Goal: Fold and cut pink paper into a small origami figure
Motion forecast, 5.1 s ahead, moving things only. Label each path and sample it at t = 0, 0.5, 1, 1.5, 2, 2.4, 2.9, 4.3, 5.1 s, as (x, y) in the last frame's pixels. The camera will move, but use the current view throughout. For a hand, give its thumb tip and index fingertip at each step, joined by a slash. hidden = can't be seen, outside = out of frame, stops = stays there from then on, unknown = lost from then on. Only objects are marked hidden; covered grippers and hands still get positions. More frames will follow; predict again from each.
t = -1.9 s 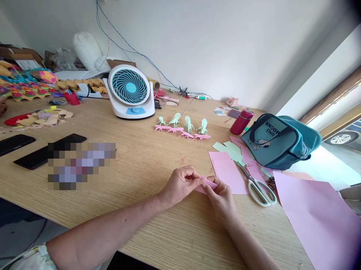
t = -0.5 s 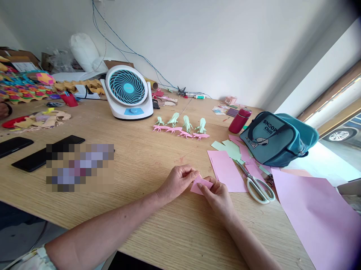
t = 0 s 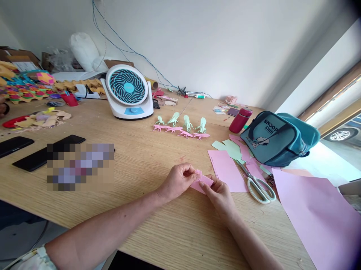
small folded pink paper: (201, 183) (202, 182) (200, 178) (205, 175) (206, 175) (201, 176) (203, 178) (203, 175) (208, 189)
left hand: (202, 174)/(195, 180) (199, 167)/(199, 177) (202, 171)/(198, 175) (202, 173)/(198, 174) (202, 177)/(204, 164) (206, 175)/(201, 166) (207, 180)/(204, 172) (207, 184)/(205, 179) (204, 195)/(205, 196)
right hand: (200, 181)/(199, 185) (202, 180)/(204, 187) (199, 183)/(198, 188) (209, 178)/(209, 179) (218, 180)/(213, 179) (212, 183)/(206, 180) (209, 186)/(203, 184) (206, 179)/(207, 179) (216, 198)/(213, 192)

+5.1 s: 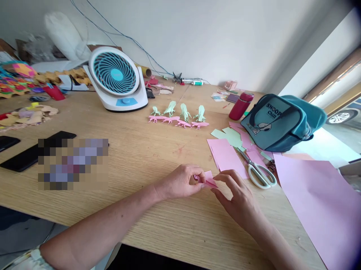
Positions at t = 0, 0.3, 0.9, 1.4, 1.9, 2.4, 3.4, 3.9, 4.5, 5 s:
small folded pink paper: (208, 179) (213, 194) (215, 199) (214, 198) (214, 197) (214, 196) (210, 196) (211, 197) (213, 200) (209, 197)
left hand: (204, 185)/(205, 186) (207, 196)/(205, 198) (211, 204)/(211, 204) (211, 201)/(212, 203) (212, 198)/(210, 199) (207, 202)/(211, 203) (205, 218)/(211, 205) (200, 216)/(212, 204) (198, 215)/(212, 206) (195, 204)/(208, 198)
right hand: (216, 187)/(214, 181) (223, 207)/(220, 206) (220, 209)/(215, 211) (219, 206)/(220, 213) (222, 205)/(220, 209) (227, 212)/(215, 210) (227, 225)/(212, 209) (232, 228)/(214, 210) (232, 228)/(219, 221) (220, 207)/(213, 203)

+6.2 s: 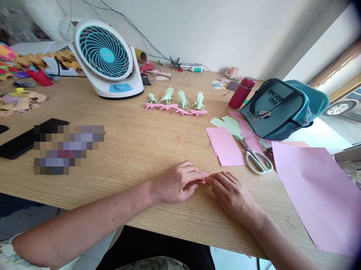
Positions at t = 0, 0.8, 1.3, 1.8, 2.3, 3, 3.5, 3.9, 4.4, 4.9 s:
left hand: (199, 185)/(211, 179) (199, 183)/(202, 183) (191, 175)/(198, 180) (196, 178)/(195, 183) (193, 176)/(195, 183) (194, 178)/(197, 184) (194, 177)/(196, 183) (197, 180)/(194, 182) (195, 176)/(195, 181) (198, 178)/(197, 183)
right hand: (212, 185)/(204, 185) (206, 188)/(202, 192) (205, 187)/(203, 192) (205, 186)/(204, 192) (203, 183)/(204, 188) (203, 183)/(201, 183) (205, 182)/(202, 184) (204, 182)/(202, 182) (208, 181)/(203, 183) (217, 190)/(201, 185)

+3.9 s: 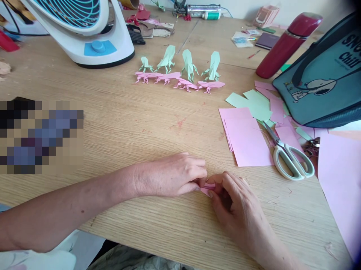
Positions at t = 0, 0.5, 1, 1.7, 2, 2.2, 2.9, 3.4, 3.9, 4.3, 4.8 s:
small folded pink paper: (208, 188) (209, 189) (211, 189) (213, 194) (213, 191) (213, 190) (215, 191) (211, 192) (213, 193) (205, 189) (212, 142)
left hand: (201, 188)/(198, 190) (199, 182)/(199, 188) (203, 185)/(202, 189) (190, 208)/(221, 204) (195, 212)/(217, 196) (196, 219)/(215, 195) (208, 242)/(219, 195) (207, 244)/(212, 193) (203, 208)/(207, 197) (202, 197)/(199, 190) (224, 156)/(208, 148)
right hand: (212, 190)/(208, 191) (216, 190)/(210, 192) (229, 206)/(206, 197) (230, 224)/(205, 202) (232, 224)/(206, 201) (234, 224)/(209, 203) (236, 212)/(220, 193) (216, 216)/(209, 188) (214, 192)/(212, 190) (209, 194)/(211, 193) (233, 141)/(220, 145)

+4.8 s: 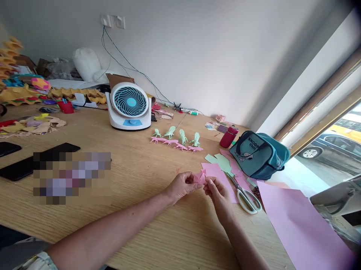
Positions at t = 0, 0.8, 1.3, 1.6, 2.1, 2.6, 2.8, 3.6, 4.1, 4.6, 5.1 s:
small folded pink paper: (200, 178) (197, 188) (198, 188) (199, 189) (196, 185) (195, 187) (195, 187) (194, 184) (194, 183) (195, 186) (199, 185)
left hand: (206, 183)/(198, 183) (202, 187)/(194, 189) (204, 189)/(194, 192) (205, 194)/(194, 197) (200, 184)/(192, 187) (202, 186)/(194, 188) (202, 186)/(194, 188) (201, 182)/(192, 187) (199, 179)/(191, 185) (200, 183)/(193, 184) (201, 186)/(200, 178)
right hand: (210, 178)/(204, 182) (201, 187)/(200, 194) (201, 187)/(200, 187) (198, 190)/(198, 193) (205, 183)/(201, 188) (200, 187)/(200, 196) (200, 187)/(200, 196) (190, 193)/(196, 201) (191, 194)/(199, 203) (201, 187)/(197, 196) (203, 185)/(200, 184)

